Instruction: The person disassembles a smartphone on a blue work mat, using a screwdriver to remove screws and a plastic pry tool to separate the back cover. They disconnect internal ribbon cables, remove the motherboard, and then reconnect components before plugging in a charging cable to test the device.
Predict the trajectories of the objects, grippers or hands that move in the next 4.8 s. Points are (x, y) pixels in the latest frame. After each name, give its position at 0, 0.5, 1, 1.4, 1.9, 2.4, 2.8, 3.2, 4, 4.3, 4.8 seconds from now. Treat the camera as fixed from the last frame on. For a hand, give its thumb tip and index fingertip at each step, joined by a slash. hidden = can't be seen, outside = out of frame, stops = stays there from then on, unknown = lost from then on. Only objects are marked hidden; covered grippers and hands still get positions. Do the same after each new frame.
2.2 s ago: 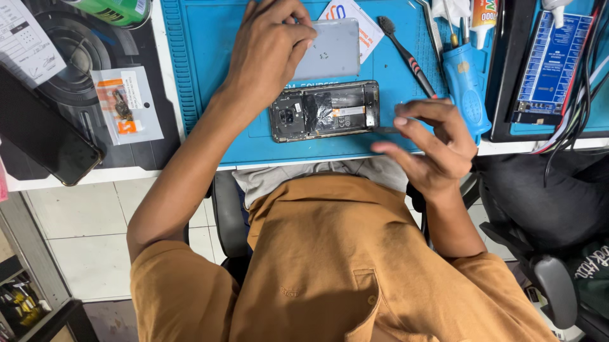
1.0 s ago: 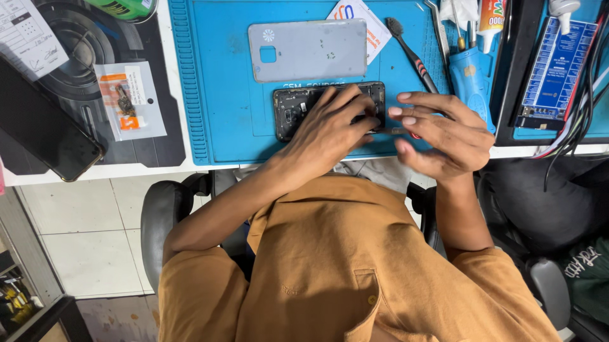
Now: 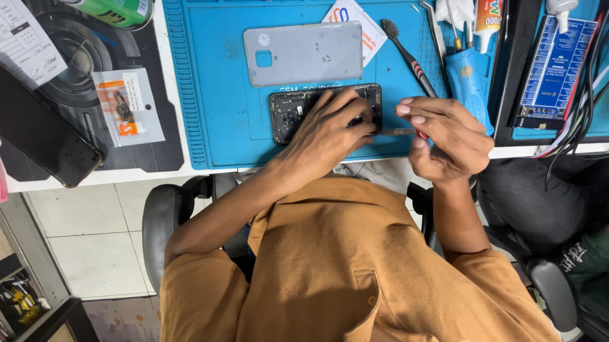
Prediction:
small screwdriver with red cap: (400, 132) (406, 128) (415, 119) (337, 123) (329, 129) (317, 149) hidden hidden (325, 142) (321, 140) (329, 134)
left hand: (370, 145)/(373, 131) (370, 145)/(368, 135) (314, 74)/(316, 69) (319, 60)/(323, 57) (306, 70)/(318, 59) (303, 122)/(297, 62) (299, 162)/(293, 75) (301, 157)/(295, 79) (300, 153)/(301, 99) (307, 157)/(313, 132) (310, 155)/(315, 141)
right hand: (414, 123)/(415, 114) (395, 130)/(424, 106) (405, 119)/(440, 93) (328, 128)/(343, 102) (326, 134)/(334, 109) (304, 160)/(298, 156) (308, 165)/(310, 137) (309, 166)/(311, 135) (318, 146)/(319, 124) (316, 145)/(323, 123) (333, 133)/(332, 113)

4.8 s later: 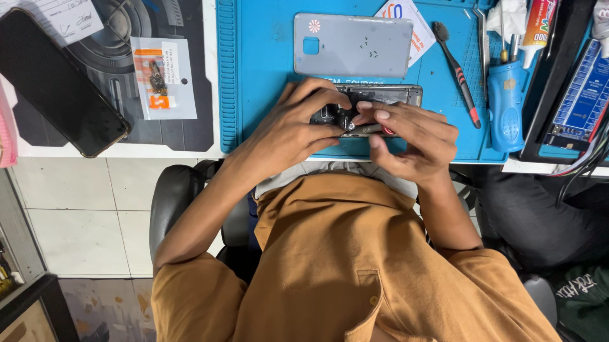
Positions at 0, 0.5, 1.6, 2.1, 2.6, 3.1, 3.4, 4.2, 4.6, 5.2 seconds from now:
small screwdriver with red cap: (367, 130) (382, 126) (330, 159) (332, 149) (348, 133) (346, 133) (347, 132) (357, 131) (349, 129) (321, 136)
left hand: (337, 150)/(344, 136) (336, 142)/(333, 133) (352, 69)/(367, 60) (320, 74)/(339, 58) (317, 141)/(327, 121) (326, 147)/(326, 133) (327, 146)/(327, 133) (327, 144)/(324, 136) (295, 109)/(294, 102) (354, 59)/(353, 54)
right hand: (369, 130)/(377, 109) (375, 127)/(396, 104) (321, 166)/(327, 144) (318, 153)/(322, 133) (337, 126)/(344, 111) (336, 140)/(347, 115) (338, 132)/(351, 113) (354, 132)/(368, 111) (339, 129)/(348, 112) (315, 136)/(320, 120)

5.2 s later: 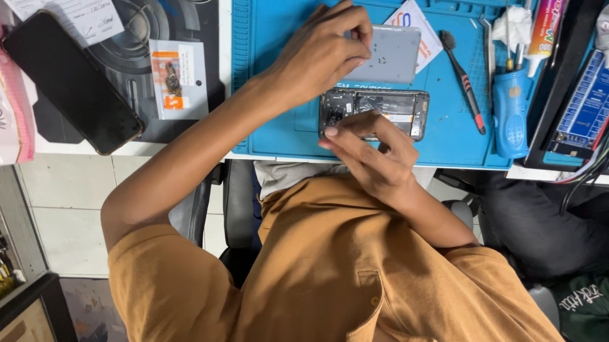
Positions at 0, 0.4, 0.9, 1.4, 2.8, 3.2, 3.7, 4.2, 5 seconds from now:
small screwdriver with red cap: (328, 139) (331, 139) (334, 138) (337, 135) (361, 111) (352, 119) (341, 129) (342, 109) (357, 113)
left hand: (362, 65)/(361, 61) (339, 56)/(353, 48) (315, 137)/(319, 118) (318, 142)/(323, 127) (318, 106)/(319, 98) (353, 65)/(356, 56) (325, 61)/(349, 48) (318, 138)/(328, 120) (326, 138)/(334, 122)
right hand: (322, 138)/(328, 123) (316, 162)/(320, 135) (321, 139)/(328, 121) (329, 134)/(333, 116) (351, 114)/(365, 92) (326, 157)/(338, 130) (322, 132)/(334, 110) (337, 103)/(343, 89) (343, 106)/(348, 87)

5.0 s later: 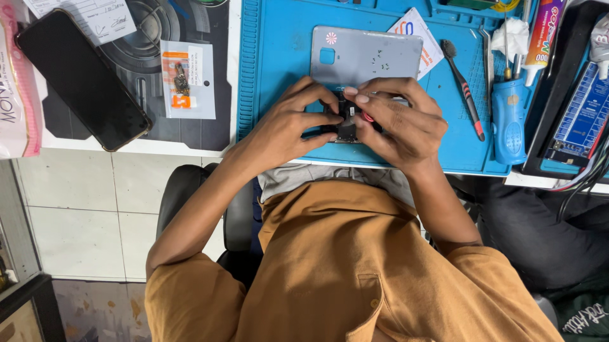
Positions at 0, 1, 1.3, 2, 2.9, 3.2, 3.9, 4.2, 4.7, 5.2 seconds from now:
small screwdriver with red cap: (364, 116) (362, 111) (352, 114) hidden (345, 118) (344, 121) (348, 113) (357, 113) (387, 103) (359, 134)
left hand: (332, 141)/(339, 126) (314, 114)/(312, 109) (314, 96)/(313, 89) (366, 61)/(386, 59) (323, 138)/(329, 117) (324, 139)/(327, 120) (325, 139)/(326, 123) (328, 138)/(325, 124) (346, 90)/(342, 80) (366, 73)/(368, 66)
right hand: (350, 109)/(356, 90) (348, 117)/(365, 88) (341, 121)/(355, 93) (332, 151)/(320, 142) (350, 112)/(339, 95) (344, 118)/(343, 101) (337, 115)/(345, 88) (345, 122)/(359, 89) (370, 108)/(393, 79) (349, 131)/(364, 117)

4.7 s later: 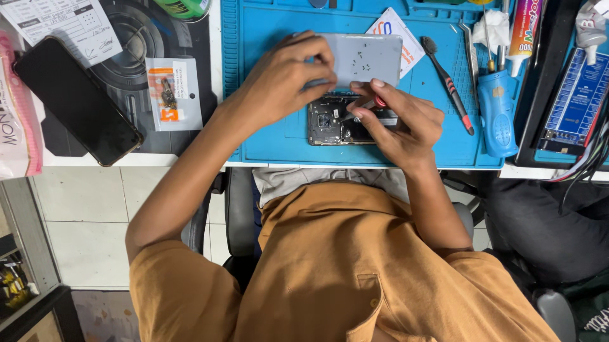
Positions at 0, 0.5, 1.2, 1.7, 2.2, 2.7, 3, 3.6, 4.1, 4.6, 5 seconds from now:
small screwdriver with red cap: (369, 104) (343, 136) (357, 124) (357, 114) (358, 113) (357, 108) (371, 105) (355, 94) (330, 121) (336, 110) (340, 104)
left hand: (331, 92)/(326, 83) (351, 74)/(352, 67) (332, 74)/(346, 65) (331, 138)/(336, 116) (334, 139)/(338, 121) (336, 138)/(341, 122) (336, 137)/(334, 125) (310, 80)/(310, 77) (354, 69)/(356, 64) (329, 82)/(349, 57) (318, 107)/(327, 98)
right hand: (354, 110)/(372, 79) (334, 134)/(344, 120) (341, 117)/(350, 100) (354, 103)/(353, 86) (351, 105)/(356, 90) (339, 117)/(356, 87) (358, 111)/(377, 77) (339, 101)/(358, 70) (322, 120)/(331, 103) (322, 117)/(331, 93) (330, 116)/(334, 85)

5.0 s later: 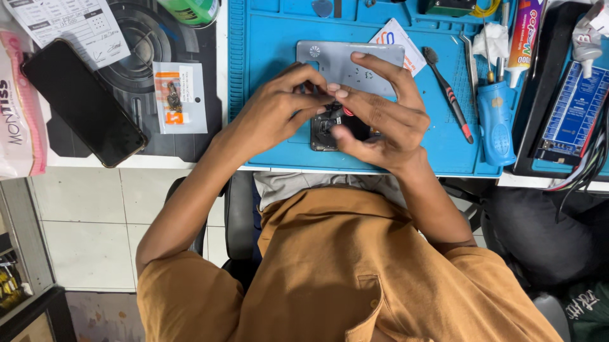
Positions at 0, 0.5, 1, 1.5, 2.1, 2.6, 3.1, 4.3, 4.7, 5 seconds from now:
small screwdriver with red cap: (344, 111) (345, 107) (344, 101) (361, 97) (325, 120) (319, 120) (328, 110) (331, 97) (345, 92) (331, 89)
left hand: (322, 113)/(331, 105) (322, 130)/(330, 111) (324, 134)/(327, 116) (317, 122)/(316, 114) (327, 73)/(328, 65) (343, 57)/(357, 47) (316, 122)/(323, 107) (316, 128)/(322, 112) (310, 116)/(308, 107) (295, 87)/(295, 81)
right hand: (334, 123)/(338, 93) (346, 109)/(340, 85) (331, 110)/(343, 76) (342, 105)/(369, 67) (312, 125)/(318, 105) (307, 140)/(314, 111) (321, 118)/(323, 90) (323, 109)/(331, 73) (330, 98)/(349, 63) (321, 97)/(332, 66)

